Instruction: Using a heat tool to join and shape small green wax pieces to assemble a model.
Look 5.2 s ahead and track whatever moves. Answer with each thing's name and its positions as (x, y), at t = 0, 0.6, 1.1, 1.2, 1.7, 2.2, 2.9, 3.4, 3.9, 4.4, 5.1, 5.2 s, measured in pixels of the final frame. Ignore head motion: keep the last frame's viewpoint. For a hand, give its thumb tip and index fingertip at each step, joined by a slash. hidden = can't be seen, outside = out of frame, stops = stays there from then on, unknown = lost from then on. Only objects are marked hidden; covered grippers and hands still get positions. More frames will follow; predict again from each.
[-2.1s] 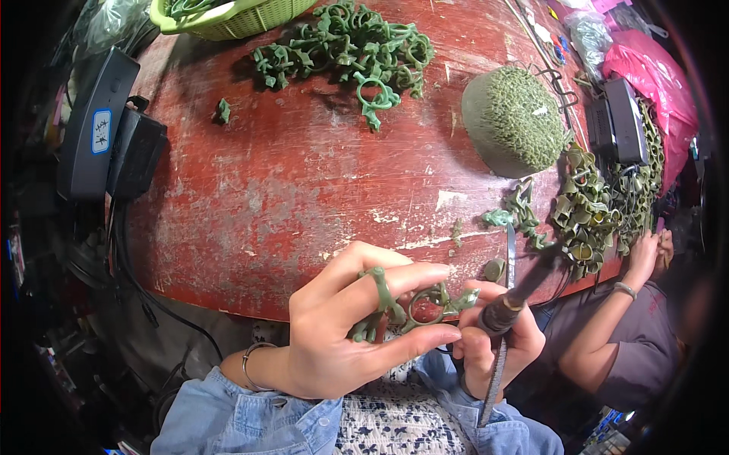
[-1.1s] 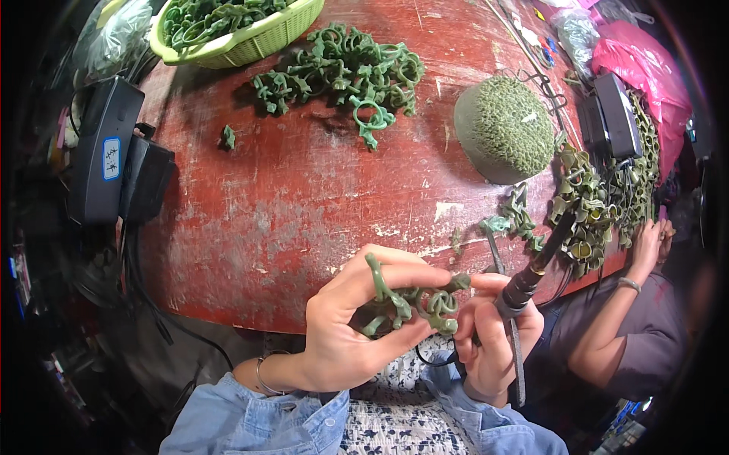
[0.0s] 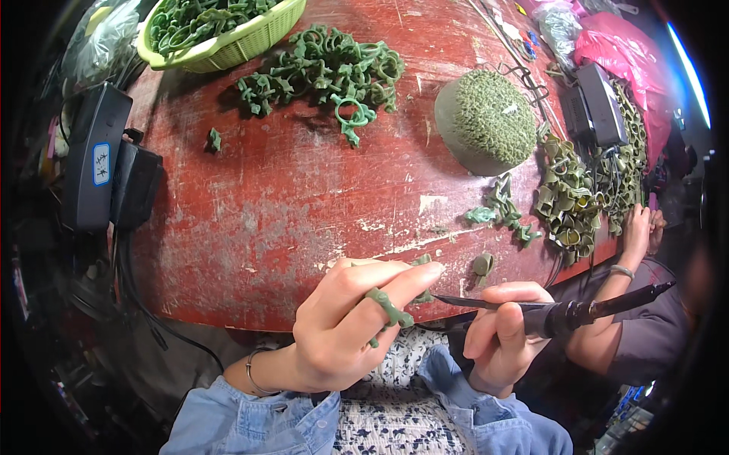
black soldering iron: (575, 315) (573, 318) (570, 316) (570, 311) (574, 290) (540, 295) (529, 302) (517, 320) (518, 309) (518, 307) (525, 311) (524, 312)
thin metal scraping blade: (501, 306) (503, 299) (497, 302) (498, 298) (509, 285) (511, 293) (508, 293) (495, 297) (488, 298) (490, 298) (497, 303) (496, 305)
bunch of green wax rings: (387, 313) (391, 313) (390, 308) (395, 309) (364, 297) (357, 295) (356, 306) (357, 290) (357, 303) (361, 307) (380, 308) (377, 312)
olive green wax ring piece: (423, 284) (423, 287) (419, 279) (419, 272) (418, 288) (410, 304) (409, 334) (409, 312) (418, 309) (422, 302) (432, 312) (433, 313)
left hand: (391, 310)/(426, 268) (394, 315)/(429, 269) (389, 308)/(424, 262) (392, 310)/(435, 269) (385, 301)/(417, 258) (395, 326)/(401, 279) (392, 367)/(402, 280) (389, 333)/(403, 272) (419, 327)/(407, 284) (430, 333)/(405, 283) (437, 331)/(424, 289) (433, 328)/(423, 291)
right hand: (512, 305)/(487, 289) (510, 296)/(495, 283) (502, 300)/(489, 288) (499, 297)/(486, 284) (515, 276)/(498, 276) (488, 290)/(464, 312) (477, 297)/(454, 318) (440, 318)/(423, 308) (436, 321)/(427, 298) (442, 316)/(432, 304) (451, 319)/(439, 309) (454, 319)/(441, 307)

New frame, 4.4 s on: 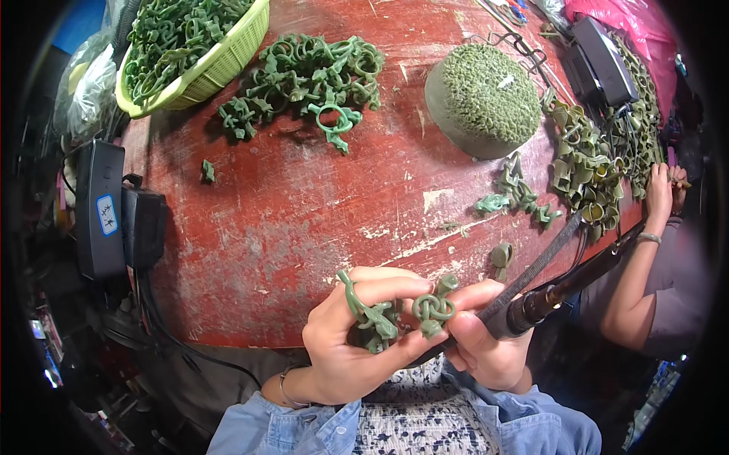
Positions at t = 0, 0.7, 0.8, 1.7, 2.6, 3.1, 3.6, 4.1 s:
black soldering iron: (538, 304) (546, 305) (546, 307) (542, 302) (555, 314) (546, 307) (551, 313) (549, 318)
thin metal scraping blade: (507, 296) (515, 299) (515, 302) (511, 302) (528, 299) (515, 299) (517, 306) (518, 308)
bunch of green wax rings: (371, 318) (391, 317) (388, 321) (378, 322) (388, 336) (390, 333) (389, 315) (398, 306)
olive green wax ring piece: (434, 307) (446, 315) (448, 317) (449, 313) (459, 321) (455, 318) (450, 309) (446, 302)
left hand: (446, 338)/(413, 290) (454, 334)/(435, 293) (450, 331)/(434, 296) (416, 312)/(423, 272) (455, 342)/(437, 300) (439, 322)/(445, 292) (442, 321)/(444, 283) (439, 322)/(447, 270)
right hand: (455, 320)/(445, 307) (466, 322)/(454, 311) (470, 321)/(456, 309) (471, 322)/(458, 298) (483, 315)/(475, 289) (479, 318)/(465, 294) (477, 323)/(468, 298) (477, 324)/(469, 304)

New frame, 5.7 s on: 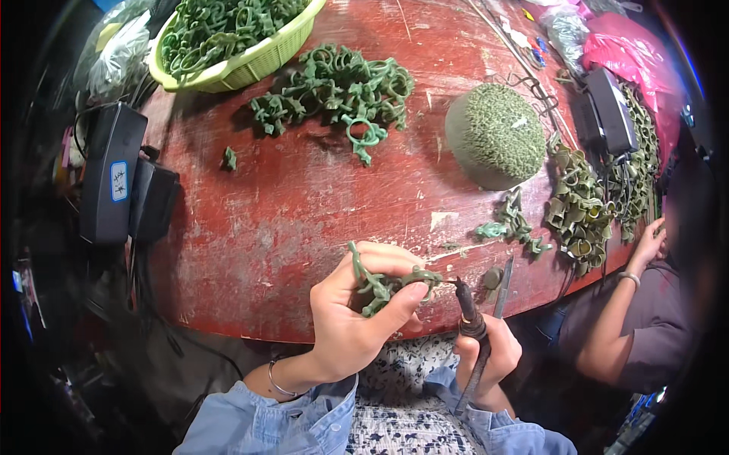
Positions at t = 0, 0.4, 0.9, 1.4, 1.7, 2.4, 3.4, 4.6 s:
black soldering iron: (472, 321) (472, 317) (472, 318) (471, 317) (489, 318) (494, 291) (527, 230) (473, 314)
thin metal scraping blade: (487, 339) (491, 331) (490, 331) (490, 330) (496, 335) (496, 316) (540, 283) (498, 336)
bunch of green wax rings: (377, 287) (375, 286) (374, 286) (371, 283) (372, 283) (390, 332) (373, 281) (370, 275)
olive green wax ring piece: (421, 279) (421, 277) (420, 276) (419, 273) (422, 275) (455, 283) (424, 280) (426, 268)
left hand: (416, 287)/(410, 270) (418, 287)/(411, 269) (418, 288)/(412, 269) (410, 280)/(409, 267) (417, 285)/(410, 266) (423, 325)/(442, 291) (421, 292)/(414, 276) (415, 280)/(406, 262)
right hand: (453, 335)/(473, 317) (449, 332)/(470, 316) (449, 331)/(469, 316) (449, 329)/(469, 316) (467, 336)/(475, 318) (442, 306)/(455, 289) (523, 250)/(539, 242) (456, 330)/(471, 317)

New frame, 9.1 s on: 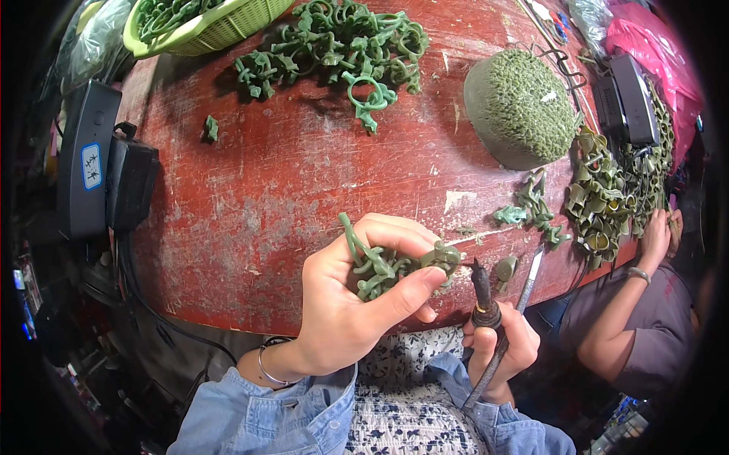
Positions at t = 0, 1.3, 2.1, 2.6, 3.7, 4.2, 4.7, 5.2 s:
black soldering iron: (485, 309) (400, 94) (387, 158) (496, 290) (597, 349) (584, 386) (582, 392) (580, 392)
thin metal scraping blade: (510, 332) (426, 203) (416, 240) (493, 322) (552, 320) (530, 341) (542, 338) (540, 339)
bunch of green wax rings: (376, 266) (262, 251) (242, 279) (333, 280) (396, 287) (409, 296) (415, 301) (409, 306)
olive green wax ring piece: (442, 259) (312, 257) hidden hidden hidden hidden hidden hidden
bright teal wax ring piece: (369, 98) (364, 101) (352, 171) (419, 275) (441, 285) (453, 297) (460, 302) (459, 316)
left hand: (431, 277)/(422, 251) (312, 268)/(285, 205) (217, 247)/(243, 236) (406, 310)/(398, 234) (435, 318)/(441, 235) (453, 335)/(458, 264) (458, 335)/(461, 269) (460, 336)/(462, 270)
right hand: (466, 328)/(480, 308) (373, 139)/(385, 117) (363, 203)/(366, 192) (419, 320)/(443, 282) (547, 316)/(528, 285) (536, 349)/(522, 308) (539, 350)/(533, 308) (548, 365)/(540, 322)

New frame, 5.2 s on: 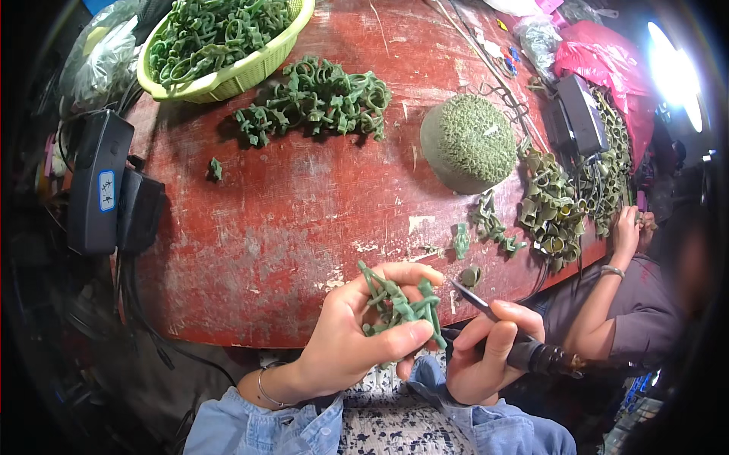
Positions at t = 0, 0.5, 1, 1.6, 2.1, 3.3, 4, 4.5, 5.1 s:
black soldering iron: (549, 359) (548, 374) (562, 358) (563, 357) (559, 336) (490, 318) (446, 320) (448, 322) (458, 321)
thin metal scraping blade: (501, 321) (495, 335) (505, 332) (516, 336) (504, 316) (501, 334) (470, 329) (471, 330) (476, 330)
bunch of green wax rings: (388, 306) (392, 306) (381, 318) (386, 311) (364, 322) (346, 312) (336, 305) stops
bright teal wax ring piece: (429, 311) (435, 309) (431, 312) (438, 305) (422, 308) (398, 284) (387, 278) stops
left hand: (431, 322)/(429, 276) (432, 325)/(433, 275) (428, 335)/(431, 271) (425, 333)/(425, 277) (414, 321)/(420, 279) (389, 303)/(388, 267) (381, 299)/(374, 264) stops
right hand: (511, 340)/(499, 309) (507, 348)/(499, 315) (524, 339)/(501, 324) (532, 342)/(503, 318) (524, 315)/(498, 300) (454, 326)/(486, 302) (421, 336)/(452, 311) (420, 335)/(452, 311) (427, 338)/(456, 312)

